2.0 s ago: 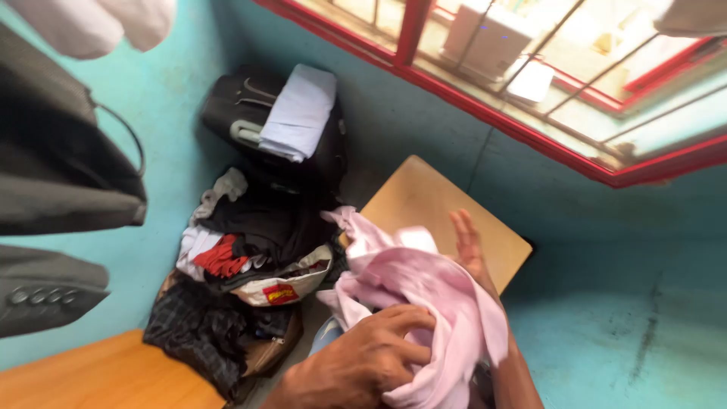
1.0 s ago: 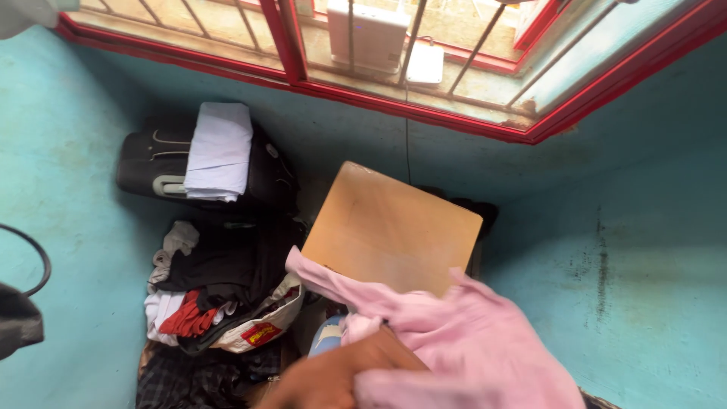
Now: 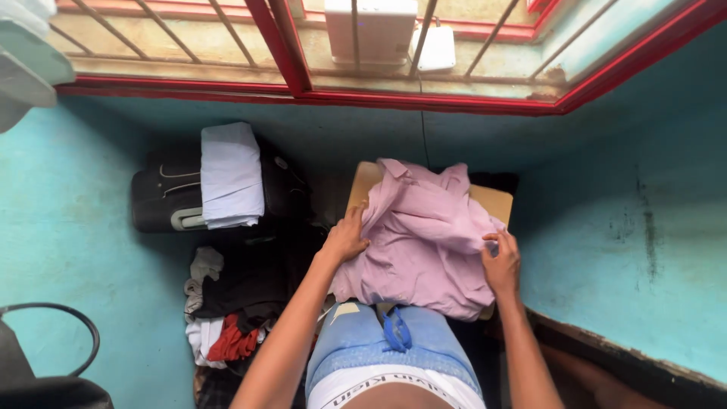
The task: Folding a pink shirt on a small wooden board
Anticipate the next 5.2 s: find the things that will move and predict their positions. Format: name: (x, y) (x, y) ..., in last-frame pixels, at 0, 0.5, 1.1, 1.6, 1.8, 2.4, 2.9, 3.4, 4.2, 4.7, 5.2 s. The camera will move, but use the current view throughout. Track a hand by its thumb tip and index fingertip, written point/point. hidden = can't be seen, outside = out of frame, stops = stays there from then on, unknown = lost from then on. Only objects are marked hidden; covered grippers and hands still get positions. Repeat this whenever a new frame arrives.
pink button-up shirt: (418, 239) (417, 236) (412, 236) (417, 234) (420, 230) (409, 229) (405, 230) (419, 221) (414, 228) stops
left hand: (369, 244)/(365, 207) (351, 271)/(341, 275) (366, 251)/(367, 253) (400, 250)/(375, 253) (421, 239)/(384, 225) (413, 257)/(413, 244) (386, 250)/(379, 239) (447, 249)/(442, 267) (444, 259)/(446, 251) (450, 247)/(441, 266) (444, 265)/(446, 257)
right hand: (487, 246)/(489, 240) (471, 292)/(491, 275) (464, 290)/(468, 286) (486, 254)/(492, 257) (437, 281)/(433, 263) (461, 263)/(481, 245) (480, 249)/(478, 258) (469, 257)/(479, 250) (469, 293)/(468, 286) (487, 280)/(492, 272) (458, 288)/(449, 293)

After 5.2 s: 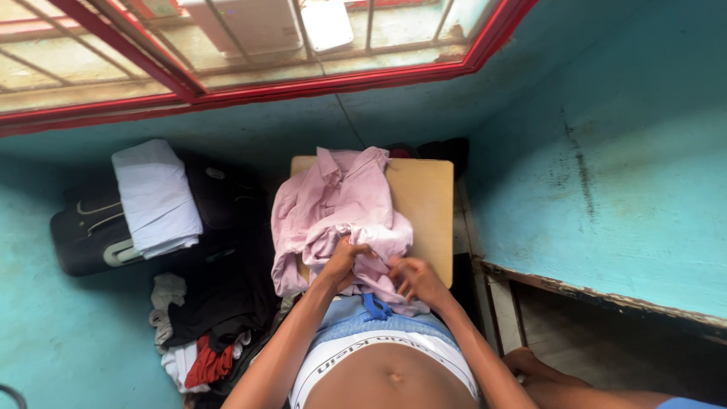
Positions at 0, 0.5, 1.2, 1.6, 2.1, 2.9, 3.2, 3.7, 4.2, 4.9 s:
left hand: (371, 252)/(374, 243) (366, 253)/(369, 253) (348, 257)/(343, 240) (356, 258)/(359, 276) (353, 268)/(356, 274) (339, 247)/(344, 246) (385, 266)/(390, 264) (379, 242)/(375, 231) (390, 256)/(391, 243) (379, 244)/(382, 233)
right hand: (390, 271)/(387, 277) (415, 230)/(412, 228) (414, 233)/(407, 226) (403, 225)/(396, 233) (409, 210)/(406, 221) (398, 238)/(394, 231) (395, 218)/(390, 211) (399, 256)/(397, 249) (411, 229)/(421, 237) (408, 238)/(399, 236)

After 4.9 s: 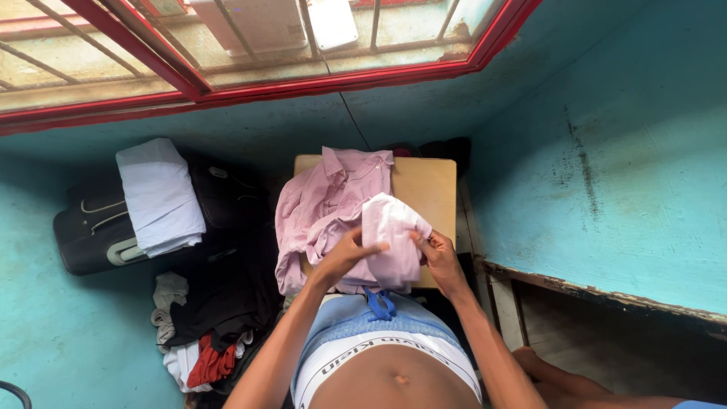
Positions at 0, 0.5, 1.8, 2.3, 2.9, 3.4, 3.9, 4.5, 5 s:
pink button-up shirt: (346, 218) (344, 220) (353, 222) (358, 222) (352, 218) (358, 217) (377, 211) (384, 204) (375, 212)
left hand: (382, 244)/(384, 233) (379, 251)/(378, 243) (398, 281)/(403, 269) (382, 242)/(389, 242) (342, 252)/(333, 241) (381, 254)/(374, 262) (417, 204)/(427, 191) (421, 167)/(428, 141) (300, 258)/(286, 255)
right hand: (411, 238)/(401, 236) (421, 252)/(416, 249) (450, 224)/(437, 220) (436, 262)/(425, 251) (570, 241)/(571, 234) (679, 193)/(685, 169) (685, 289)/(657, 267) (572, 257)/(573, 242) (477, 250)/(479, 232)

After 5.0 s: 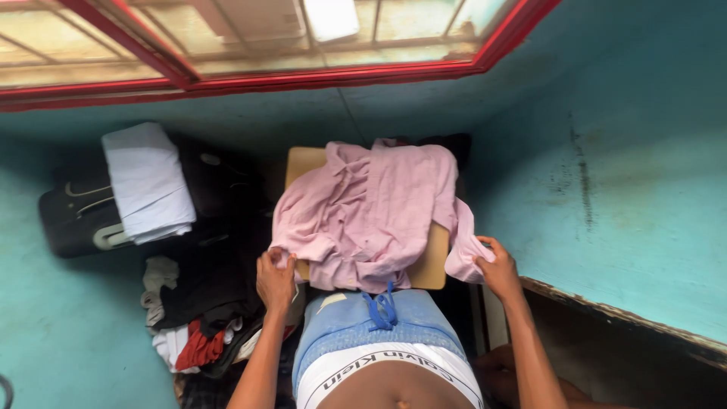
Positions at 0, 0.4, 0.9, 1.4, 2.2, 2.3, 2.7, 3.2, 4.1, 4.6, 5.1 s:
pink button-up shirt: (373, 214) (367, 219) (363, 231) (368, 262) (369, 246) (368, 241) (362, 227) (354, 225) (361, 218) (366, 224) (361, 225)
left hand: (293, 257)/(279, 252) (318, 273)/(304, 267) (320, 275)/(319, 281) (283, 315)/(290, 306) (271, 283)/(262, 276) (263, 277)/(254, 268) (271, 262)/(256, 229) (266, 229)/(261, 227) (258, 206)/(249, 196) (294, 259)/(280, 264) (273, 279)/(265, 266)
right hand: (474, 258)/(478, 239) (423, 265)/(427, 249) (380, 273)/(392, 267) (462, 322)/(452, 303) (418, 306)/(420, 307) (415, 298)/(425, 296) (375, 247)/(382, 219) (357, 211)/(358, 208) (378, 220)/(382, 205) (414, 264)/(426, 254) (444, 280)/(449, 279)

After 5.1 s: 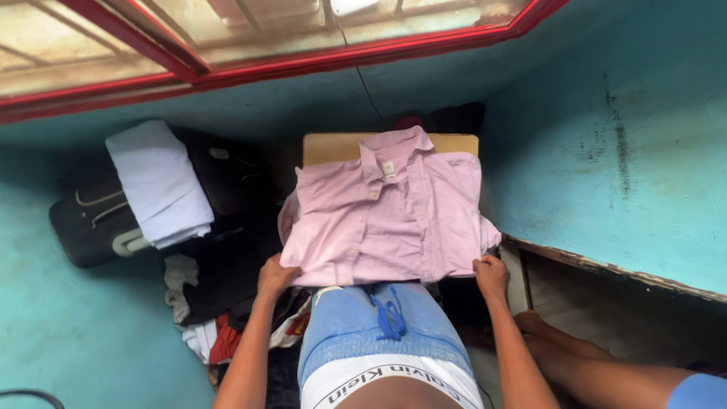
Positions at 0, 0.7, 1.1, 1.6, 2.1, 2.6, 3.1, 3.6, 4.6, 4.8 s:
left hand: (303, 273)/(293, 260) (364, 271)/(351, 254) (368, 272)/(367, 273) (377, 245)/(365, 239) (380, 183)/(363, 163) (360, 192)/(357, 173) (352, 194)/(353, 177) (364, 159)/(359, 158) (354, 265)/(347, 263) (360, 271)/(351, 269)
right hand: (475, 265)/(479, 263) (429, 256)/(437, 248) (427, 262)/(420, 250) (421, 242)/(434, 228) (416, 200)/(438, 175) (429, 171)/(444, 169) (438, 194)/(445, 186) (455, 166)/(454, 171) (429, 255)/(433, 250) (435, 257)/(438, 252)

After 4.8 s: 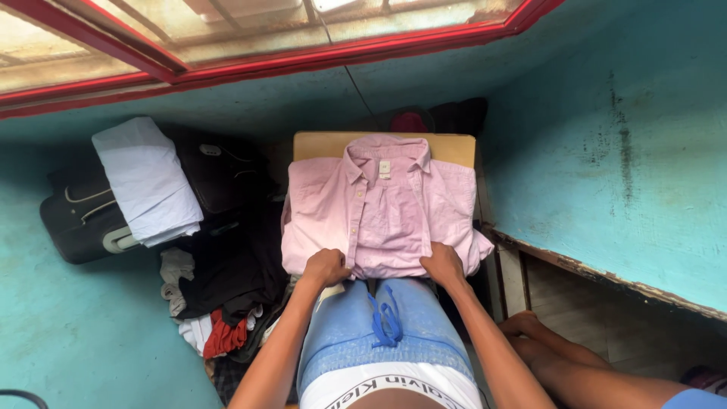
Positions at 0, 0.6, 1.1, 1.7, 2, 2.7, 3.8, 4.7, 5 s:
pink button-up shirt: (383, 210) (383, 213) (383, 211) (382, 215) (379, 220) (377, 236) (381, 239) stops
left hand: (347, 271)/(338, 269) (365, 264)/(351, 263) (353, 206)/(356, 195) (359, 209)/(358, 199) (362, 213)/(361, 212) (383, 231)/(383, 234) (390, 242)/(387, 243) (386, 244)/(385, 228) (387, 249)/(386, 230)
right hand: (424, 257)/(428, 252) (405, 247)/(413, 244) (409, 200)/(423, 194) (432, 206)/(432, 210) (440, 220)/(437, 220) (399, 241)/(401, 239) (398, 245)/(397, 242) stops

